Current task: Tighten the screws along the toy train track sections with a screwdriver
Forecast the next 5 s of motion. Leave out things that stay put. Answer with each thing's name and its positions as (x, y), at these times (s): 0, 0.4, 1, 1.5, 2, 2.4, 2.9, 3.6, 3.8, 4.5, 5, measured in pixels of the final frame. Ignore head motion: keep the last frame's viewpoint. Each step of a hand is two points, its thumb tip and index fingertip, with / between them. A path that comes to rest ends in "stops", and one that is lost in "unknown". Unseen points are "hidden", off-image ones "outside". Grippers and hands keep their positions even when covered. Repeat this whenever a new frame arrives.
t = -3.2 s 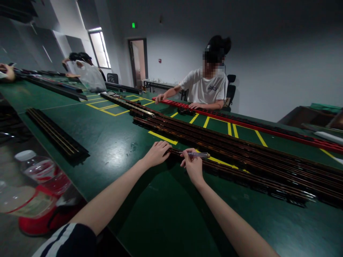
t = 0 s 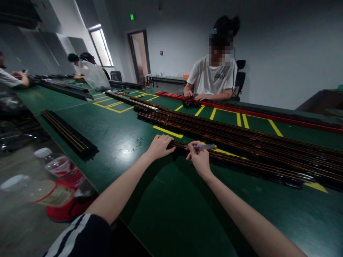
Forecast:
long dark train track section with copper rails: (215, 158) (210, 157) (204, 155) (203, 154) (204, 154) (202, 154) (202, 154) (199, 152) (196, 151) (189, 148) (189, 148)
left hand: (174, 147)/(173, 142) (170, 145)/(173, 141) (165, 143)/(174, 140) (168, 145)/(174, 141) (174, 147)/(173, 141) (174, 148)/(173, 141) (175, 148)/(173, 141) (171, 145)/(173, 142) (170, 144)/(174, 141) (165, 143)/(174, 140) (166, 144)/(172, 141)

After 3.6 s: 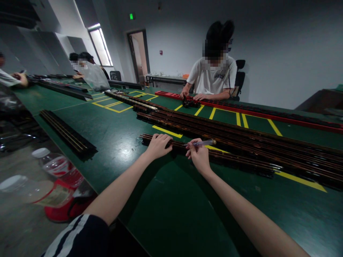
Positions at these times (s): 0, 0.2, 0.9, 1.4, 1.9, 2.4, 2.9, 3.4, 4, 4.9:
long dark train track section with copper rails: (198, 152) (195, 151) (189, 148) (188, 148) (188, 148) (184, 147) (179, 146) (178, 145) (178, 145) (174, 144)
left hand: (171, 145)/(172, 142) (169, 144)/(173, 141) (164, 143)/(173, 140) (166, 144)/(171, 140) (173, 146)/(170, 140) (169, 144)/(173, 141) (165, 143)/(173, 140) (166, 144)/(173, 140) (173, 146)/(172, 141) (169, 144)/(173, 141)

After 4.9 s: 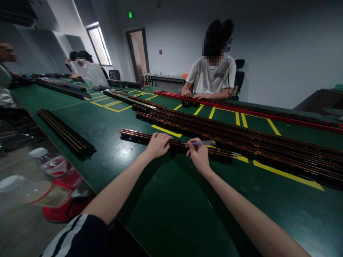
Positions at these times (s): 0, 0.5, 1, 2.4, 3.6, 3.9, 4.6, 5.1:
long dark train track section with copper rails: (173, 143) (173, 143) (169, 142) (163, 141) (156, 140) (156, 140) (154, 139) (151, 139)

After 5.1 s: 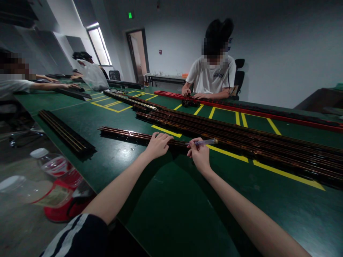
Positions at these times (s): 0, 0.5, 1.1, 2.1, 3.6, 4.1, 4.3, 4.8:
long dark train track section with copper rails: (151, 139) (148, 139) (148, 139) (147, 139) (141, 137) stops
left hand: (166, 143)/(172, 139) (164, 143)/(172, 139) (163, 142)/(172, 139) (173, 146)/(171, 141) (165, 142)/(170, 140) stops

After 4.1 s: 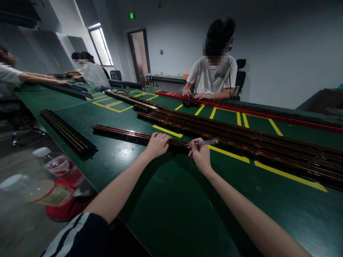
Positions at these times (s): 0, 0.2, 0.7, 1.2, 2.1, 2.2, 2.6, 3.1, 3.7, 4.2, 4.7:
clear-handled screwdriver: (204, 143) (205, 143) (206, 143) (208, 142) (216, 145) (207, 146) (199, 148) (189, 153) (187, 154) (191, 153) (185, 157)
long dark train track section with copper rails: (142, 137) (142, 137) (142, 137) (142, 138) (141, 138) (141, 138) (143, 138) (163, 145) (173, 149) (180, 149) (193, 157)
left hand: (166, 142)/(171, 140) (166, 142)/(171, 140) (165, 142)/(172, 139) (165, 142)/(172, 140) (167, 143)/(170, 138) (166, 143)/(166, 138) (152, 144)/(150, 137) (174, 153)/(173, 144) (156, 148)/(157, 138) (167, 149)/(167, 140) (172, 152)/(175, 145)
right hand: (190, 141)/(190, 145) (190, 141)/(191, 145) (192, 140)/(193, 145) (196, 139)/(196, 144) (205, 138)/(206, 142) (201, 139)/(201, 141) (194, 142)/(194, 141) (184, 147)/(181, 147) (185, 154)/(187, 148) (188, 151)/(190, 149) (179, 153)/(183, 151)

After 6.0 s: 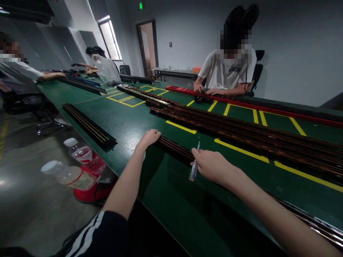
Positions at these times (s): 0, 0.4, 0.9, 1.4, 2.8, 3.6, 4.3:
clear-handled screwdriver: (196, 163) (184, 120) (178, 127) (177, 129) (180, 131) (184, 133) (185, 132)
long dark train track section with copper rails: (212, 168) (206, 168) (203, 164) stops
right hand: (192, 161)/(192, 157) (172, 120)/(172, 129) (170, 127)/(170, 130) (171, 125)/(170, 131) (174, 129)/(173, 133) (176, 129)/(175, 134) (179, 130)/(178, 134)

